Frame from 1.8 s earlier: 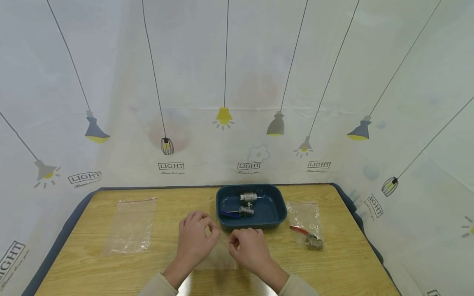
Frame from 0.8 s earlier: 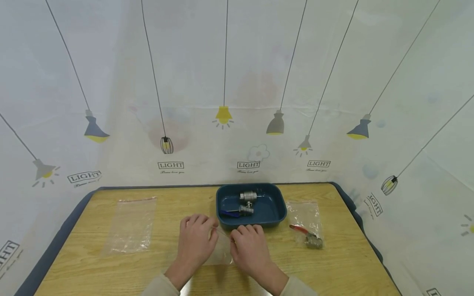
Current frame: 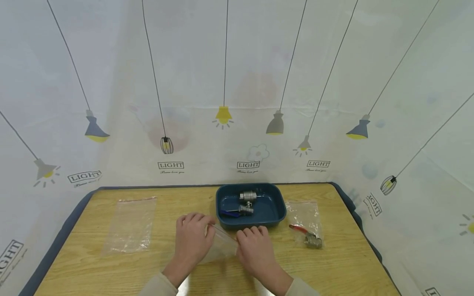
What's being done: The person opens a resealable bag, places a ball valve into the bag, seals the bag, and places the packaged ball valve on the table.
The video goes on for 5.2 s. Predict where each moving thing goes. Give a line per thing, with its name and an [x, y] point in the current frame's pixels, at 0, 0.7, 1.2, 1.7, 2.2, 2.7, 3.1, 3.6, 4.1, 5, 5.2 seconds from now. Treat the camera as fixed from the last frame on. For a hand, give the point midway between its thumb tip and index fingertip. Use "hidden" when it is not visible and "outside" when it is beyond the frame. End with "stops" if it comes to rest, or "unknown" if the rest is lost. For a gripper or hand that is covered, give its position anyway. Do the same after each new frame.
clear resealable bag: [217, 247] [217, 246] [208, 243] [209, 243] [216, 251] [217, 246] [217, 246] [216, 247] stops
left hand: [214, 221] [215, 214] [221, 236] [220, 239] [217, 245] [209, 241] [212, 237] [214, 237] [211, 239] stops
right hand: [242, 237] [239, 241] [236, 244] [234, 241] [239, 238] [245, 239] [242, 242] [238, 236] [251, 209] [249, 196] [247, 195]

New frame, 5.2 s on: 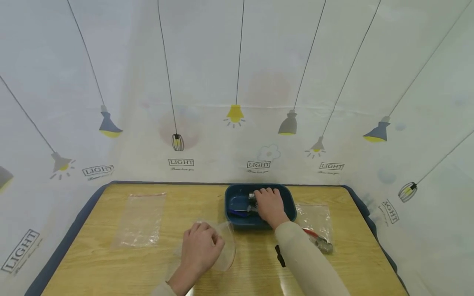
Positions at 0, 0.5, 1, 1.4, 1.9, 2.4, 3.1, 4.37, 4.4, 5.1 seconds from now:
clear resealable bag: [221, 248] [221, 248] [221, 248] [221, 247] [219, 245] [219, 244] [220, 240] [214, 231] stops
silver ball valve with gray handle: [254, 197] [254, 198] [257, 200] [258, 204] [259, 205] [260, 204] [256, 199] [228, 234] [228, 235] [225, 239]
ball valve with blue handle: [247, 211] [247, 211] [247, 211] [236, 213] stops
left hand: [219, 237] [219, 238] [218, 239] [218, 239] [218, 238] [218, 237] [217, 231] [214, 222] stops
right hand: [256, 195] [254, 195] [257, 199] [258, 202] [258, 204] [259, 201] [257, 195] [229, 224] [229, 225] [226, 231]

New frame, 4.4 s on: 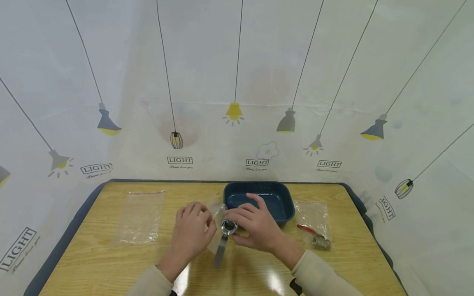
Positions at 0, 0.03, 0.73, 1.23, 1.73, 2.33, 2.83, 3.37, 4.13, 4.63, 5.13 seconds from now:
clear resealable bag: [213, 229] [213, 229] [212, 231] [210, 233] [210, 233] [206, 231] [201, 231] [202, 231] [215, 239] [217, 237] [219, 236]
silver ball valve with gray handle: [227, 231] [227, 232] [224, 236] [224, 236] [223, 236] [223, 236] [221, 236] [220, 237] [214, 242] stops
left hand: [213, 220] [213, 220] [215, 221] [216, 222] [218, 222] [219, 223] [218, 222] [221, 225] [218, 221] [218, 218] [218, 216]
right hand: [228, 221] [228, 222] [225, 228] [225, 228] [224, 229] [223, 227] [220, 228] [221, 230] [226, 224] [228, 222] [235, 221]

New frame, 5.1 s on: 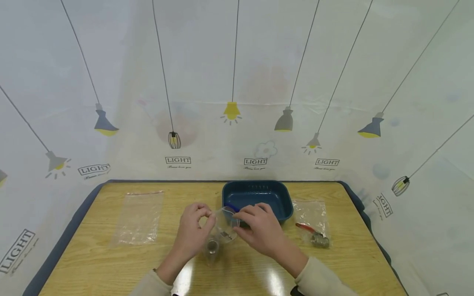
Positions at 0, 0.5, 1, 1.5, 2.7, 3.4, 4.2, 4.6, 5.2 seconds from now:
silver ball valve with gray handle: [213, 245] [215, 243] [212, 239] [211, 235] [211, 236] [209, 236] [218, 247] stops
left hand: [217, 216] [217, 215] [214, 216] [210, 209] [210, 211] [208, 214] [205, 222] [206, 225] [201, 218]
right hand: [234, 220] [227, 233] [228, 227] [228, 226] [232, 226] [239, 223] [241, 215] [243, 217] [240, 220]

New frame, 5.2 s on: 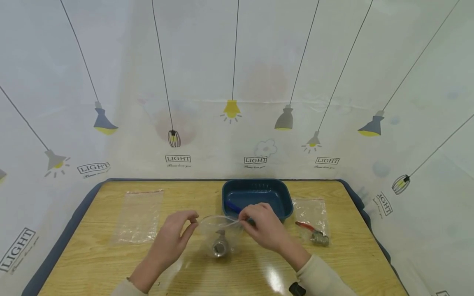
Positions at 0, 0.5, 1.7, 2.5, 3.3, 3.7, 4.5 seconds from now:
left hand: [200, 217] [203, 222] [211, 218] stops
right hand: [240, 218] [236, 221] [235, 218] [218, 224] [216, 223] stops

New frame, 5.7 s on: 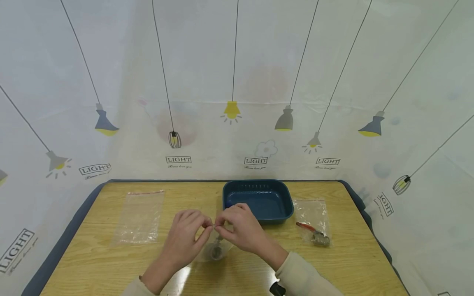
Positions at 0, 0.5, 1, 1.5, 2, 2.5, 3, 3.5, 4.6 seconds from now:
right hand: [217, 224] [220, 225] [222, 224] [223, 224] [223, 223] [226, 223] [228, 224] [230, 223] [233, 223]

